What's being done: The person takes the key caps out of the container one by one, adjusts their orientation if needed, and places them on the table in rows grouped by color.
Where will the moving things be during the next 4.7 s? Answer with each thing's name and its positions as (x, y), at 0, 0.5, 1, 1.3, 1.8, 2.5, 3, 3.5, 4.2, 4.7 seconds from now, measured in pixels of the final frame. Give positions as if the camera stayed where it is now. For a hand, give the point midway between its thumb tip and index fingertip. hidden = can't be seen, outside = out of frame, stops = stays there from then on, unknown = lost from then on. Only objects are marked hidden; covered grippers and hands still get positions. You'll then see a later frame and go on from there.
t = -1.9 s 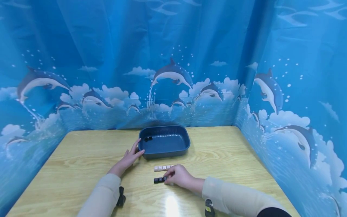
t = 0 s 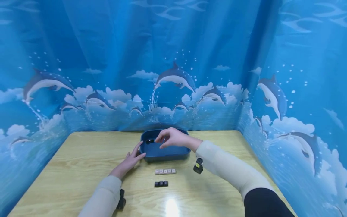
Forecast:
black key cap: (152, 141) (152, 141) (152, 141) (151, 142) (151, 142) (158, 146) (160, 147) (163, 147) (170, 146) (170, 150)
right hand: (157, 145) (155, 141) (152, 141) (152, 142) (152, 145) (156, 149) (160, 148) (164, 148) (170, 150) (168, 152)

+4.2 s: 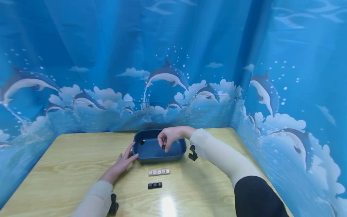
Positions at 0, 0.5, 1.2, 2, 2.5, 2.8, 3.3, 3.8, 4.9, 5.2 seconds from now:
black key cap: (164, 146) (163, 150) (166, 164) (167, 180) (164, 183) stops
right hand: (163, 150) (161, 153) (164, 165) (165, 182) (163, 185) (163, 185) (162, 185) (162, 179) (154, 150) (152, 146)

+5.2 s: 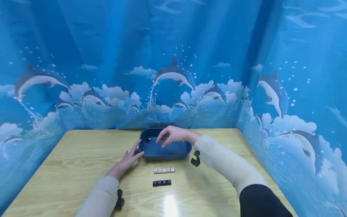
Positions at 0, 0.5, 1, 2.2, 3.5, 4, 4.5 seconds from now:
black key cap: (147, 140) (147, 140) (147, 140) (151, 146) (165, 146) (172, 151) (176, 161)
right hand: (158, 145) (153, 143) (149, 142) (150, 148) (164, 150) (170, 154) (175, 163)

